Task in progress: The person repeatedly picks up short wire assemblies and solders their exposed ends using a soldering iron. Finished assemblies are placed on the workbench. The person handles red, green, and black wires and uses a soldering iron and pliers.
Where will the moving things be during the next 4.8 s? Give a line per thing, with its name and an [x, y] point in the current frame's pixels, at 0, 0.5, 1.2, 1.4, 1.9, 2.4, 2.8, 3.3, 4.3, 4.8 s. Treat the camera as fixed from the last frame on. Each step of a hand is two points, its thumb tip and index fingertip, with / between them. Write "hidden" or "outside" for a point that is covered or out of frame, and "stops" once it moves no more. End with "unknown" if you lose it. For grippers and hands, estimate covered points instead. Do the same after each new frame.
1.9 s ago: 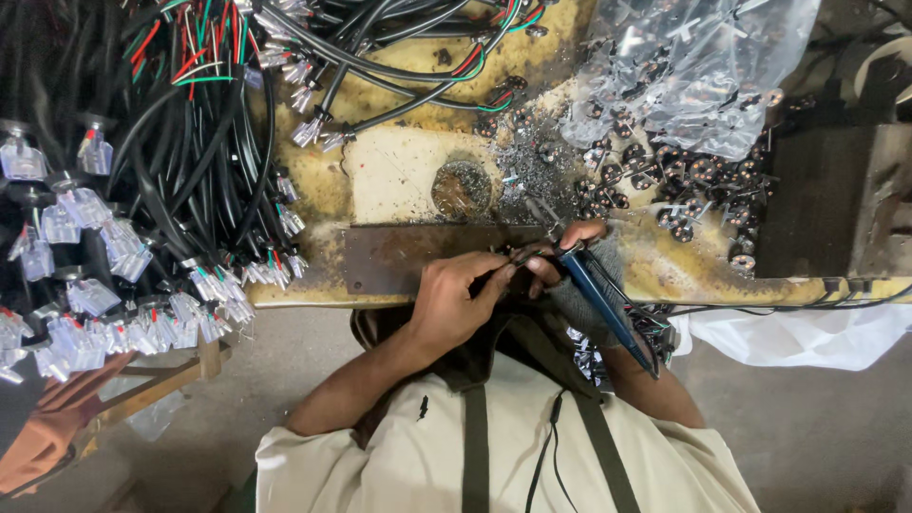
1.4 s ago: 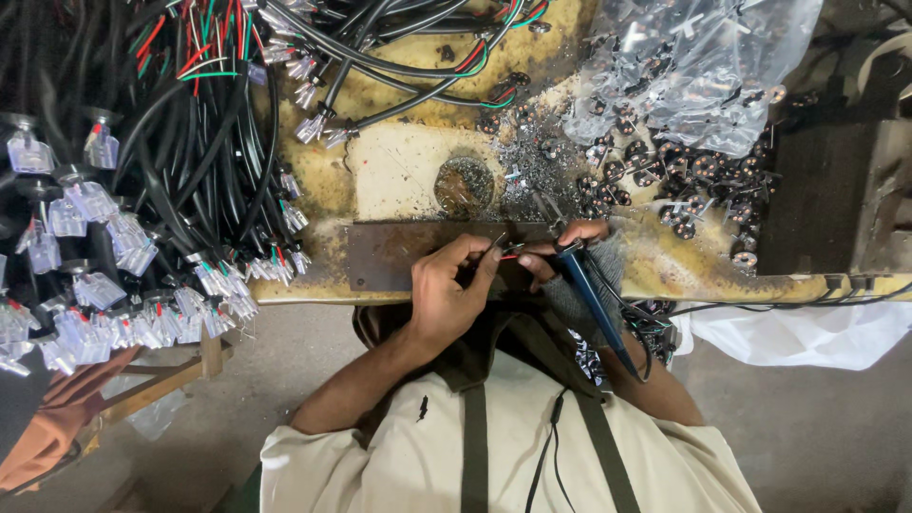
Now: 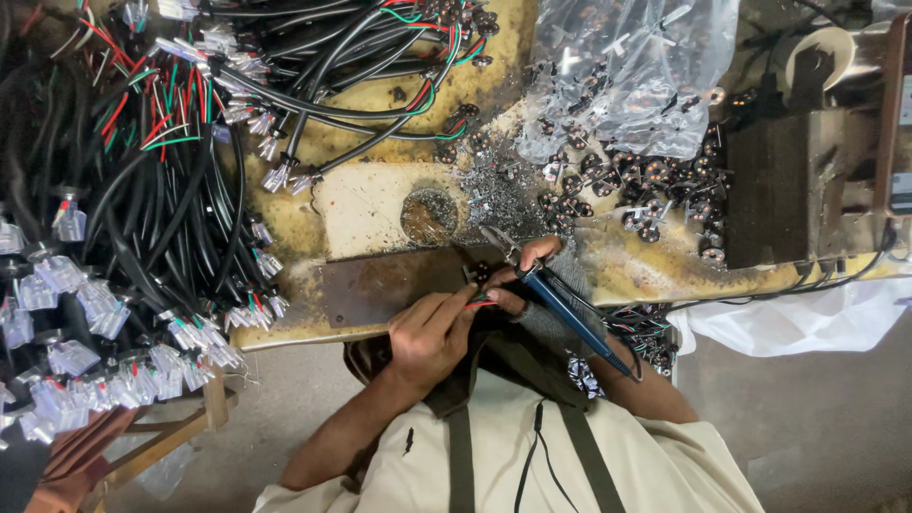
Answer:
blue soldering iron: [556, 301] [543, 307] [554, 301] [554, 298] [559, 307] [568, 306] [548, 310] [568, 328] [580, 342] [574, 362]
short black wire assembly: [476, 301] [456, 298] [460, 288] [464, 299] [464, 287] [462, 300] [412, 267] [456, 307] [473, 295] [472, 299]
left hand: [468, 302]/[468, 286] [469, 295]/[463, 290] [477, 282]/[469, 277] [478, 291]/[472, 284] [469, 283]/[468, 279] [481, 295]/[477, 287] [426, 258]/[416, 256] [477, 294]/[468, 288] [482, 293]/[468, 290] [484, 296]/[468, 291]
right hand: [490, 293]/[505, 283] [482, 293]/[490, 287] [501, 277]/[538, 259] [497, 282]/[502, 275] [498, 293]/[510, 292] [501, 295]/[510, 294] [495, 291]/[524, 273] [523, 304]/[550, 279] [544, 312]/[559, 308] [549, 322]/[557, 322]

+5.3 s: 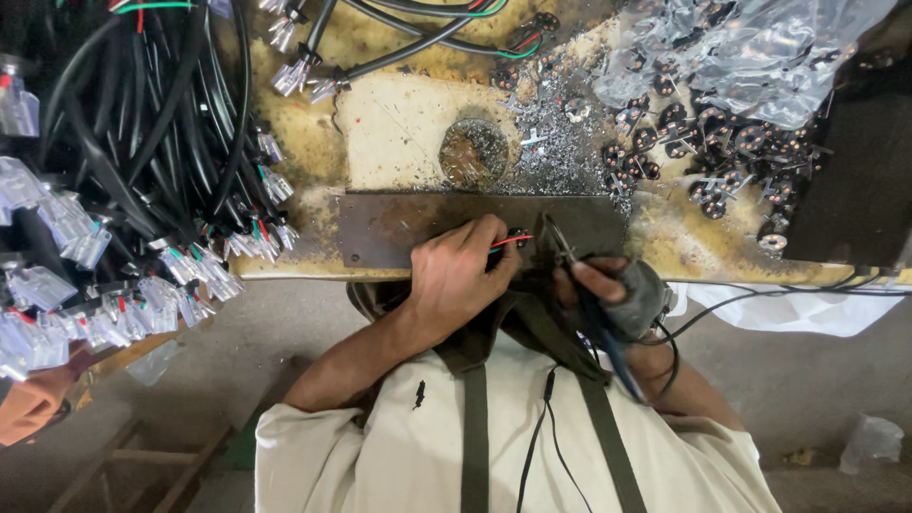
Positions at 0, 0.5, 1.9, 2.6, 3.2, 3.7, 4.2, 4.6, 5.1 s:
blue soldering iron: [587, 306] [581, 254] [569, 272] [552, 273] [560, 278] [573, 319] [578, 315] [596, 306] [599, 315]
short black wire assembly: [500, 245] [502, 234] [436, 195] [489, 237] [493, 250] stops
left hand: [509, 246]/[496, 240] [510, 245]/[496, 223] [451, 175]/[435, 181] [491, 242]/[481, 245] [493, 241]/[481, 240] [501, 244]/[485, 244] stops
right hand: [578, 272]/[567, 278] [514, 227]/[518, 221] [514, 239]/[553, 227] [523, 236]/[512, 245] [525, 254]/[536, 231] [543, 277]/[553, 297] [560, 275]/[568, 287] [562, 273]/[580, 264] [563, 269]/[571, 269]

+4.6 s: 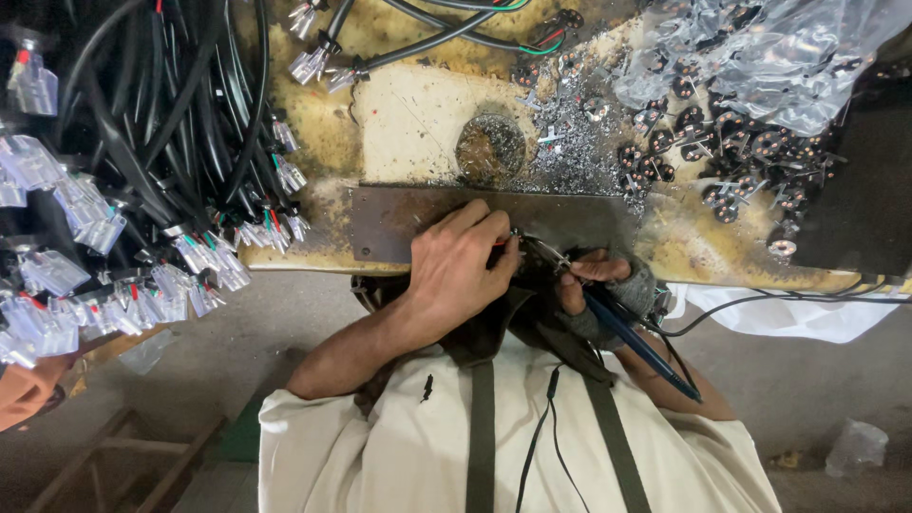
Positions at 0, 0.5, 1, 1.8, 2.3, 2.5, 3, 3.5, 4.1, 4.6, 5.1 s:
blue soldering iron: [601, 306] [603, 315] [591, 321] [576, 314] [631, 195] [621, 198] [602, 262] [600, 253] [581, 261] [570, 261] [570, 253]
short black wire assembly: [499, 249] [501, 249] [499, 248] [496, 247] [501, 238] [499, 239] [501, 237] [496, 235] [495, 234] [482, 232] outside
small round black contact disc: hidden hidden hidden hidden hidden hidden [571, 208] hidden hidden hidden [550, 208]
left hand: [512, 241]/[498, 240] [511, 243]/[495, 238] [509, 241]/[496, 239] [506, 241]/[493, 239] [510, 236]/[497, 232] [511, 237]/[497, 234] [510, 235]/[501, 228] [511, 229]/[498, 228] [511, 231]/[497, 230] [491, 232]/[459, 202] [447, 106]/[412, 19]
right hand: [568, 273]/[587, 264] [568, 269]/[576, 268] [566, 268]/[564, 278] [548, 285]/[571, 286] [618, 141]/[621, 131] [617, 133]/[601, 136] [598, 216]/[576, 191] [589, 212]/[572, 179] [528, 226]/[569, 207] [524, 220]/[561, 204] [521, 216]/[562, 202]

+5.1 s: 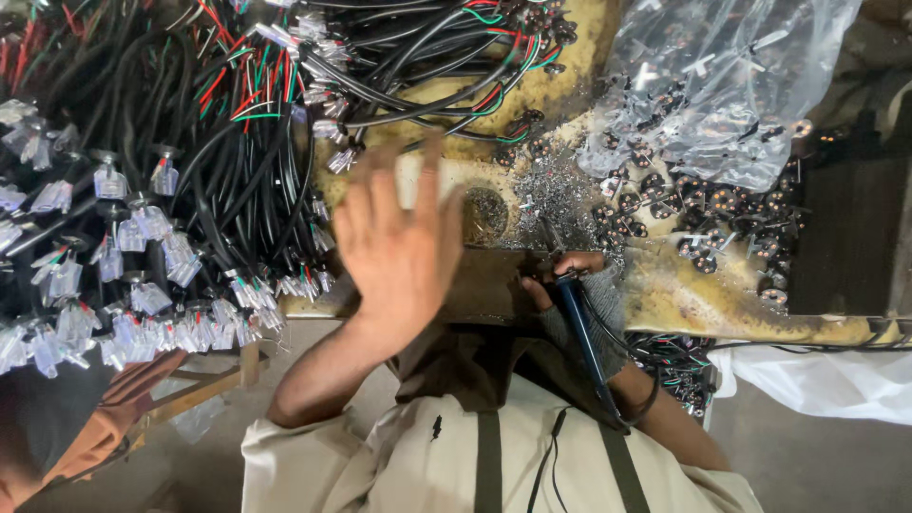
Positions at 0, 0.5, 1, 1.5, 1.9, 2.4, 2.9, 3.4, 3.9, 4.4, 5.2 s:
blue soldering iron: [576, 313] [565, 309] [571, 307] [582, 310] [613, 325] [620, 324] [605, 320] [605, 335] [595, 327] [583, 331] [623, 372]
short black wire assembly: hidden hidden [423, 191] [532, 400] [556, 338] [521, 312] [499, 300] [504, 303] [490, 315] [484, 295] [497, 316]
small round black contact disc: [543, 268] [526, 270] [521, 271] [515, 272] stops
left hand: [445, 188]/[412, 131] [291, 187]/[284, 201] [411, 232]/[406, 200] [633, 446]/[657, 434] [531, 352]/[535, 331] [516, 325]/[508, 334] [494, 307]/[521, 279] [528, 301]/[526, 298] [511, 307]/[504, 298] [493, 290]/[485, 285] [519, 307]/[510, 305]
right hand: [529, 281]/[563, 266] [521, 275]/[550, 265] [532, 271]/[561, 266] [534, 275]/[569, 265] [567, 314]/[578, 293] [557, 294]/[603, 276] [542, 294]/[586, 269] [539, 314]/[578, 297] [540, 300]/[579, 289] [532, 301]/[552, 294] [576, 332]/[595, 325]

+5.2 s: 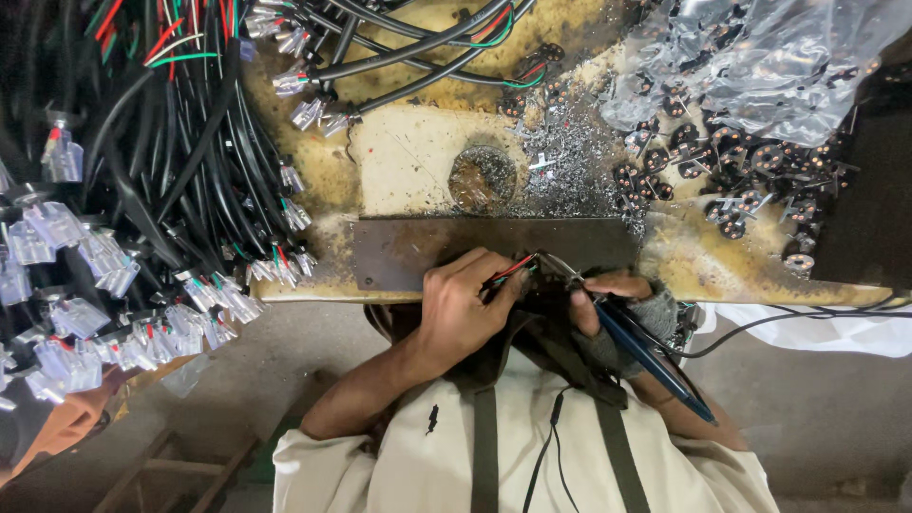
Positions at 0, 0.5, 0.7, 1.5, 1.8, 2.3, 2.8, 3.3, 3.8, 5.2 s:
blue soldering iron: [624, 331] [600, 351] [617, 343] [632, 343] [624, 351] [643, 345] [629, 349] [629, 355] [640, 327] [630, 301]
short black wire assembly: [496, 282] [507, 277] [508, 278] [516, 275] [518, 279] [518, 283] [519, 280] [520, 278] [523, 278] [539, 269]
left hand: [520, 272]/[510, 270] [525, 267]/[514, 266] [527, 268]/[513, 269] [533, 268]/[518, 265] [533, 268]/[519, 272] [534, 274]/[518, 273] stops
right hand: [577, 290]/[596, 283] [573, 311]/[590, 311] [582, 300]/[601, 296] [601, 305]/[617, 296] [598, 307]/[618, 299] [605, 308]/[627, 302] [596, 320]/[615, 313] [602, 315]/[618, 316] [602, 302]/[626, 286] [560, 258]/[565, 256]

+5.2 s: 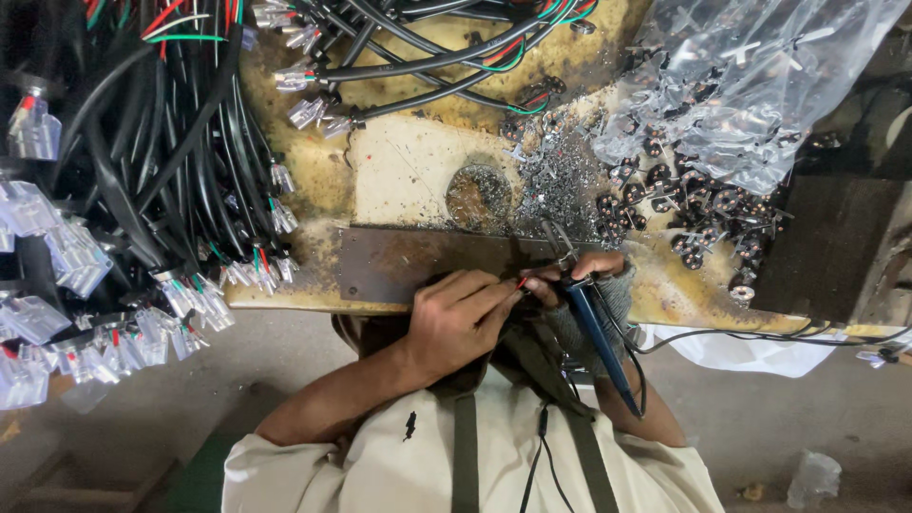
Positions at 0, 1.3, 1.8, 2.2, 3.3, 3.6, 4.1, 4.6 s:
blue soldering iron: [591, 321] [555, 329] [546, 327] [545, 328] [550, 327] [542, 329] [551, 326] [585, 369]
short black wire assembly: [513, 286] [496, 277] [479, 286] [471, 288] [450, 244] [461, 287] [464, 280] [478, 279]
left hand: [513, 295]/[508, 288] [497, 277]/[489, 283] [491, 276]/[481, 277] [487, 284]/[484, 274] [467, 242]/[460, 236] [482, 284]/[479, 271] [483, 283]/[479, 272] [494, 281]/[486, 275]
right hand: [529, 277]/[533, 275] [540, 274]/[514, 278] [506, 284]/[500, 306] [504, 289]/[498, 297] [503, 291]/[518, 288] [511, 288]/[508, 294] [506, 291]/[537, 279] [549, 326]/[570, 324]

